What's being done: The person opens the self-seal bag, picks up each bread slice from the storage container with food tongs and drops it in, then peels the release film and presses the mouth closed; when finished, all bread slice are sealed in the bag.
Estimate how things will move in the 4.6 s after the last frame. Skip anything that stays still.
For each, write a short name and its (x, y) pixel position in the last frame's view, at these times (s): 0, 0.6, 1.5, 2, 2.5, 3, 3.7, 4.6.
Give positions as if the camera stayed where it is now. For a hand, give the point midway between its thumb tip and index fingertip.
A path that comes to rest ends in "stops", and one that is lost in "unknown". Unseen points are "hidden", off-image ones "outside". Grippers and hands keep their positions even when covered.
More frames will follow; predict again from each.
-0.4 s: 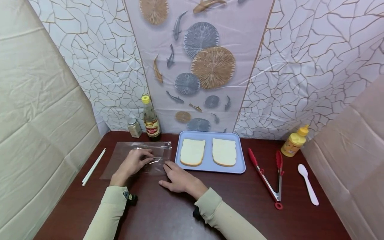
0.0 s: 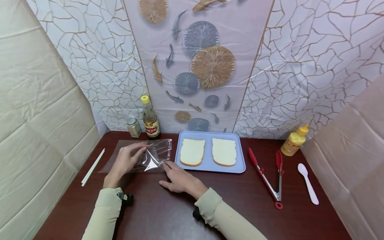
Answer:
red-tipped metal tongs: (271, 179) (271, 179) (271, 179) (269, 177) (269, 177) (253, 179) (226, 179) (234, 166)
right hand: (166, 171) (169, 161) (266, 154) (274, 166) (273, 171) (255, 172) (234, 167) (241, 164)

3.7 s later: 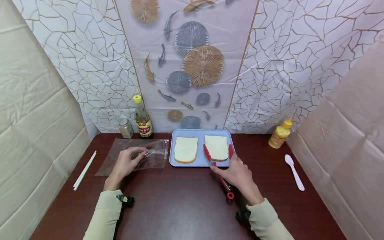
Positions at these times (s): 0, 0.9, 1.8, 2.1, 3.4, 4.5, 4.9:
red-tipped metal tongs: (222, 168) (228, 154) (231, 150) (227, 150) (193, 157) (171, 156) (165, 156)
white bread slice: (217, 147) (218, 145) (213, 141) (204, 142) (167, 156) (151, 157) (146, 158)
right hand: (227, 161) (233, 158) (235, 152) (228, 153) (193, 160) (174, 157) (169, 157)

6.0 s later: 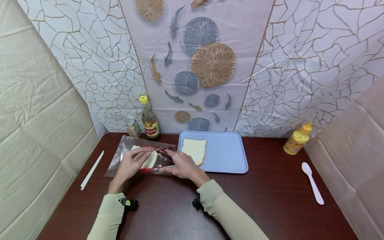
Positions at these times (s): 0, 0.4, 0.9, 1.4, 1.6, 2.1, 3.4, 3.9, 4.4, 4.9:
red-tipped metal tongs: (160, 162) (160, 162) (164, 160) (172, 159) (179, 160) (200, 161) (218, 161) (230, 164) (220, 159) (217, 158)
white bread slice: (194, 151) (194, 151) (194, 151) (194, 151) (194, 151) (194, 151) (197, 145) (201, 146) stops
right hand: (167, 159) (167, 158) (169, 157) (176, 158) (185, 159) (206, 160) (222, 159) (235, 162) (225, 158) (223, 159)

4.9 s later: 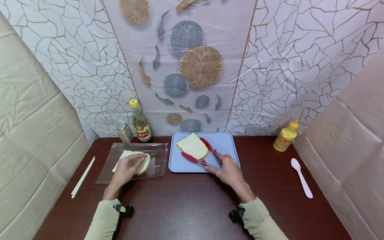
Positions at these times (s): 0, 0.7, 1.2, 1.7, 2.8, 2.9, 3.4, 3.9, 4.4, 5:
red-tipped metal tongs: (209, 158) (209, 156) (198, 161) (191, 165) (172, 162) (169, 162) (163, 162) (159, 161) (156, 160) (160, 161)
white bread slice: (193, 147) (189, 146) (175, 154) (168, 159) (152, 159) (150, 160) (144, 158) (139, 158) (136, 158) (132, 160)
right hand: (215, 159) (215, 157) (204, 162) (197, 165) (178, 162) (176, 162) (170, 161) (165, 161) (161, 160) (166, 161)

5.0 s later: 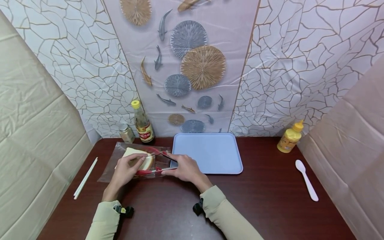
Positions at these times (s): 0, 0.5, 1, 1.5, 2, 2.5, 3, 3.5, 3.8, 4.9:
red-tipped metal tongs: (162, 163) (178, 163) (212, 158) (247, 157) (262, 157) (266, 159) (266, 160) (267, 164) stops
left hand: (150, 156) (151, 157) (151, 157) (151, 157) (151, 157) (150, 158) (151, 159) (158, 145) (165, 143) (167, 147)
right hand: (168, 162) (185, 163) (217, 159) (251, 158) (268, 159) (272, 162) (271, 165) (238, 146) (200, 148) (169, 148)

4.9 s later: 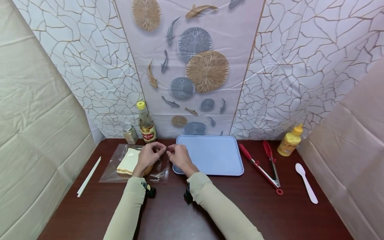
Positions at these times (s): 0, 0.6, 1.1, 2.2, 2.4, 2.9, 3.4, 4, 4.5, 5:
thin clear release film strip: hidden hidden hidden hidden hidden hidden (164, 159) (163, 161) (173, 160) (198, 166)
right hand: (172, 149) (171, 149) (172, 150) (171, 149) (169, 149) (172, 152) (171, 153) (170, 156) (183, 161) (206, 165)

